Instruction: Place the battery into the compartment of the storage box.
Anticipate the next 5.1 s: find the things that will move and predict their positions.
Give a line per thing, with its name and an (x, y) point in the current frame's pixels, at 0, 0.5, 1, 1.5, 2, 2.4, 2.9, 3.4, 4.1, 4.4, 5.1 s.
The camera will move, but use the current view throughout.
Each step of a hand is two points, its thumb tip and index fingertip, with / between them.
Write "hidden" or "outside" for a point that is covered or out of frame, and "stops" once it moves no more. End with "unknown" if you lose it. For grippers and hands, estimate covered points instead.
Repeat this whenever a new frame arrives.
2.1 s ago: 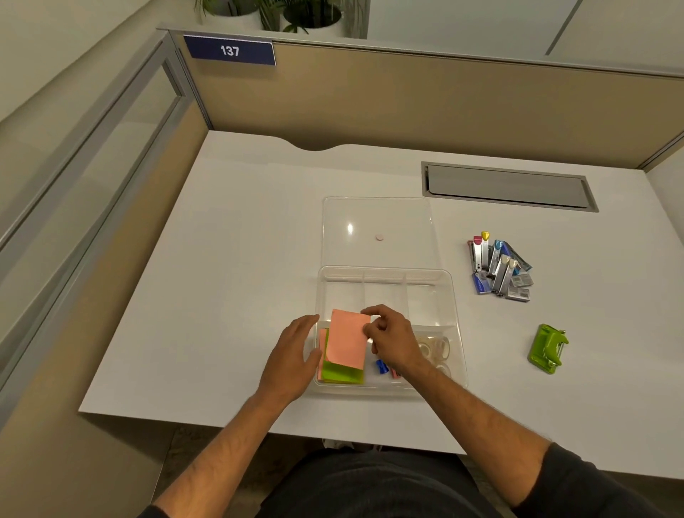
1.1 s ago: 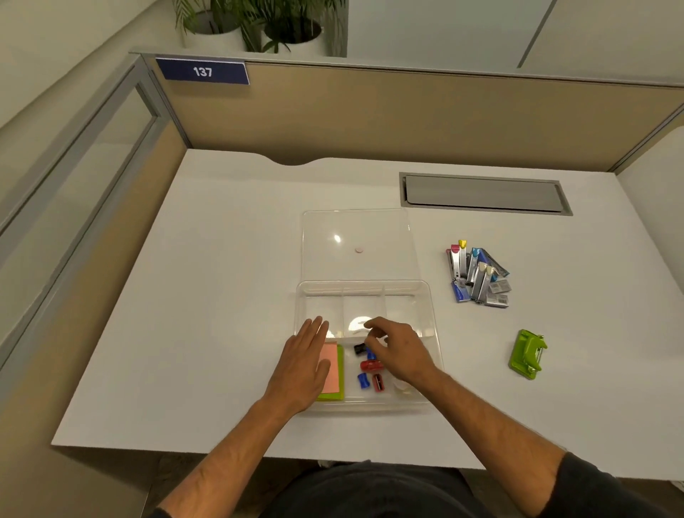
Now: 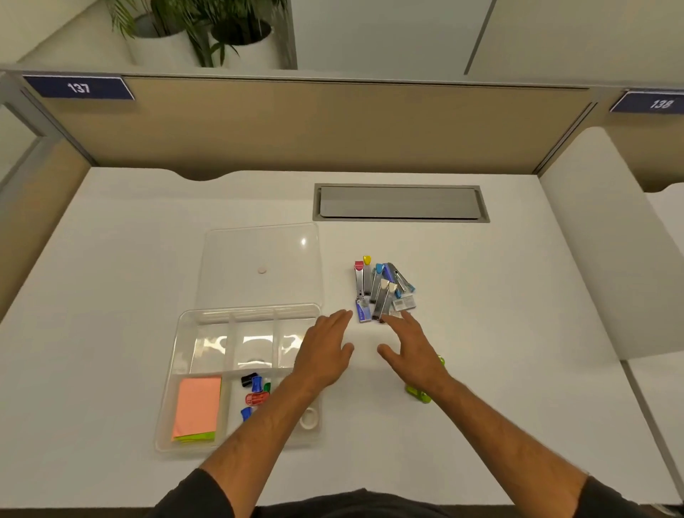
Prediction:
small blue staple box: (363, 310) (363, 310) (365, 325) (362, 327) (373, 342) (369, 360) (333, 381) (279, 389) (251, 379) (280, 351) (303, 341)
small blue and white staple box: (394, 315) (394, 315) (400, 318) (395, 320) (401, 333) (403, 338) (371, 360) (333, 354) (307, 343) stops
left hand: (353, 338)/(348, 306) (364, 325)/(363, 298) (359, 336)/(360, 316) (363, 336)/(362, 313) (376, 351)/(374, 325) (373, 372)/(370, 341) (339, 395)/(334, 362) (284, 408)/(278, 381) (252, 396)/(250, 364) (281, 363)/(280, 331) (310, 347)/(307, 320)
right hand: (379, 343)/(385, 313) (395, 332)/(400, 306) (409, 319)/(410, 307) (393, 327)/(396, 311) (396, 336)/(399, 320) (390, 350)/(398, 323) (360, 378)/(364, 344) (314, 372)/(324, 334) (301, 356)/(296, 316) (309, 348)/(310, 309) (374, 340)/(377, 319)

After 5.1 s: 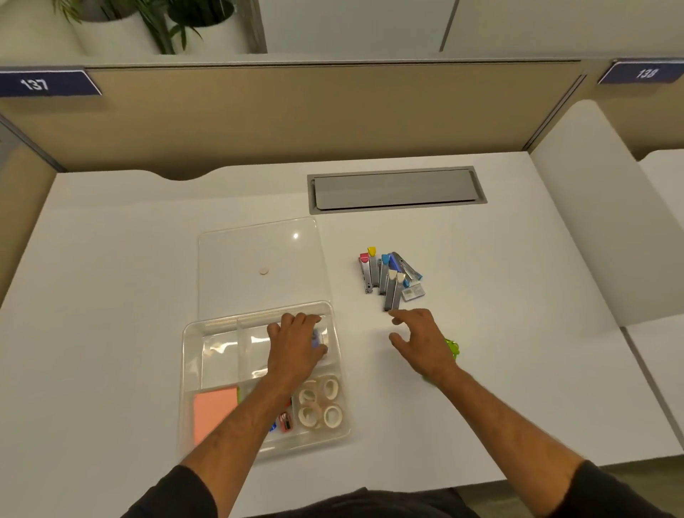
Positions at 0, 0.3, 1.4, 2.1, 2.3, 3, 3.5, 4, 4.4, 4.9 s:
small white and blue staple box: (413, 292) (413, 292) (413, 292) (419, 300) (426, 299) (425, 301) (389, 330) (341, 343) (313, 338) (312, 343)
small blue staple box: (394, 264) (394, 264) (394, 264) (393, 261) (393, 264) (392, 302) (336, 335) (296, 357) (282, 363) (299, 345)
left hand: (325, 346)/(320, 319) (361, 318)/(354, 301) (393, 312)/(390, 285) (399, 268)/(389, 246) (399, 268)/(392, 242) (402, 307)/(393, 282) (344, 344)/(336, 328) (302, 368)/(296, 357) (284, 375)/(282, 354) (304, 348)/(304, 330)
right hand: (391, 333)/(391, 311) (418, 311)/(416, 300) (423, 293)/(421, 279) (427, 305)/(425, 296) (430, 305)/(430, 296) (422, 310)/(419, 284) (374, 347)/(383, 318) (325, 362)/(337, 331) (303, 356)/(313, 323) (320, 345)/(324, 319)

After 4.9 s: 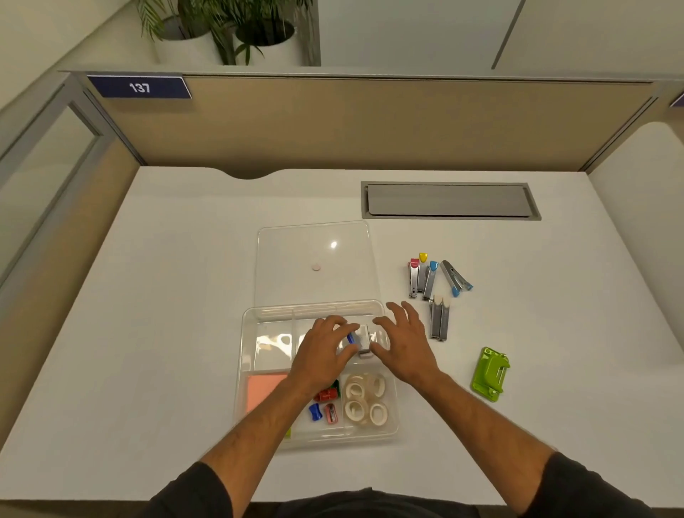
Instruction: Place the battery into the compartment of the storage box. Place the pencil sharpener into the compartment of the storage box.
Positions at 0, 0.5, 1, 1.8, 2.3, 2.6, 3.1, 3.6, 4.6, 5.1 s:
green hole punch: (491, 374) (491, 374) (491, 374) (493, 375) (486, 366) (470, 358) (400, 354) (353, 348) (312, 341) (313, 343)
left hand: (358, 342)/(358, 326) (356, 342)/(354, 328) (391, 358)/(390, 331) (501, 380)/(485, 371) (485, 378)/(485, 382) (472, 376)/(471, 378) (392, 374)/(392, 374) (286, 380)/(274, 343) (279, 373)/(269, 339) (280, 372)/(269, 340)
right hand: (372, 342)/(376, 318) (383, 344)/(386, 322) (418, 360)/(420, 336) (533, 394)/(528, 358) (517, 368)/(518, 347) (472, 358)/(479, 348) (397, 353)/(413, 335) (343, 341)/(362, 325) (292, 338)/(316, 319) (299, 338)/(316, 321)

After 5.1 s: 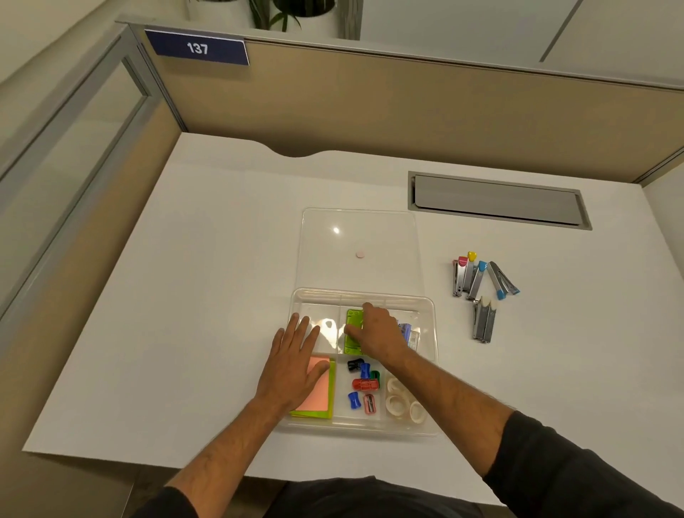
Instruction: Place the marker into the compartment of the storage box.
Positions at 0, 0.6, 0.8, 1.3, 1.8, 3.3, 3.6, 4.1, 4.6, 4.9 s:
white-tipped metal stapler: (480, 319) (480, 319) (480, 319) (480, 319) (480, 319) (481, 338) (430, 343) (332, 336) (302, 328) (300, 328)
white-tipped metal stapler: (489, 321) (489, 321) (489, 321) (489, 321) (489, 321) (505, 340) (466, 340) (392, 343) (374, 336) (360, 325)
left hand: (329, 358)/(315, 324) (431, 345)/(419, 308) (468, 348)/(455, 311) (504, 333)/(493, 303) (490, 304)/(485, 287) (484, 338)/(483, 335) (432, 341)/(432, 337) (335, 328)/(336, 312) (309, 320)/(310, 314) (301, 312)/(303, 309)
right hand: (347, 325)/(362, 310) (456, 337)/(464, 304) (492, 341)/(499, 307) (533, 335)/(534, 309) (521, 326)/(521, 304) (509, 333)/(513, 327) (477, 329)/(480, 326) (406, 337)/(407, 334) (387, 332)/(387, 327) (368, 318)/(369, 314)

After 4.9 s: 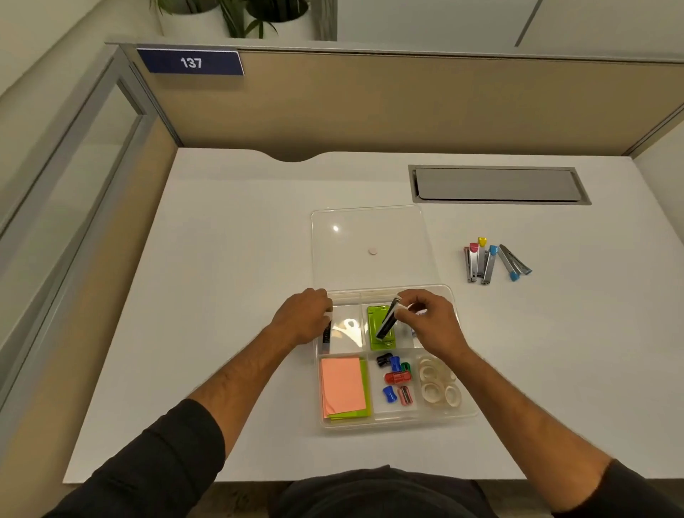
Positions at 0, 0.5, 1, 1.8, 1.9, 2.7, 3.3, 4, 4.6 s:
white-tipped metal stapler: (389, 319) (345, 327) (335, 333) hidden hidden (332, 334) stops
left hand: (326, 314)/(327, 310) (324, 314)/(323, 312) (324, 311)/(323, 313) (342, 310)/(346, 296) (359, 310)/(362, 295) (485, 283)/(479, 258) (485, 251)/(479, 233) (479, 250)/(482, 236) (476, 257)/(483, 240)
right hand: (397, 312)/(398, 308) (346, 317)/(348, 318) (340, 317)/(337, 314) (368, 305)/(364, 294) (386, 305)/(380, 293) (510, 290)/(505, 272) (523, 278)/(516, 267) (500, 253)/(498, 240) (505, 276)/(511, 269)

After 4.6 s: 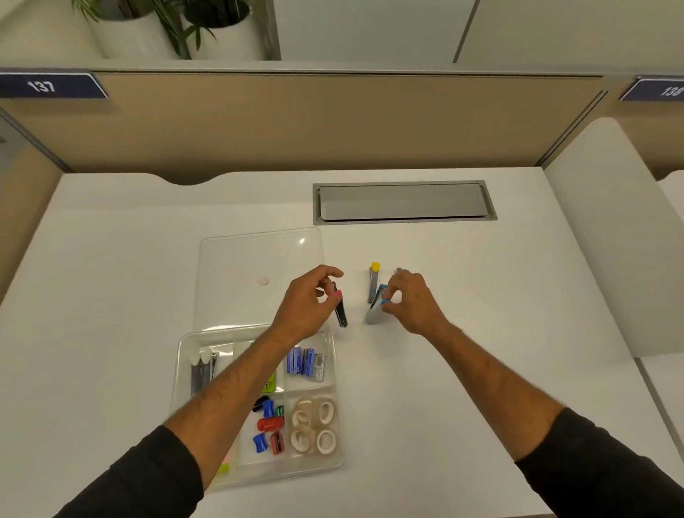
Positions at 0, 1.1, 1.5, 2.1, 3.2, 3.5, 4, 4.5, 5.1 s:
pink-tipped metal stapler: (339, 307) (201, 377) (207, 376) (209, 376) (211, 376) (211, 379) stops
blue-tipped metal stapler: (377, 302) (241, 370) (236, 365) (211, 365) (211, 375) (214, 378) stops
left hand: (336, 295)/(341, 276) (203, 361)/(207, 354) (209, 360)/(216, 355) (204, 355)/(213, 359) (204, 362)/(213, 356) (201, 365)/(215, 356) (203, 362)/(213, 355) (201, 362)/(214, 355) (204, 359)/(215, 342)
right hand: (381, 308)/(385, 302) (260, 365)/(264, 359) (254, 359)/(257, 352) (225, 358)/(227, 351) (214, 358)/(218, 349) (220, 355)/(221, 352) (225, 360)/(229, 351) (221, 361)/(226, 353) (227, 358)/(220, 338)

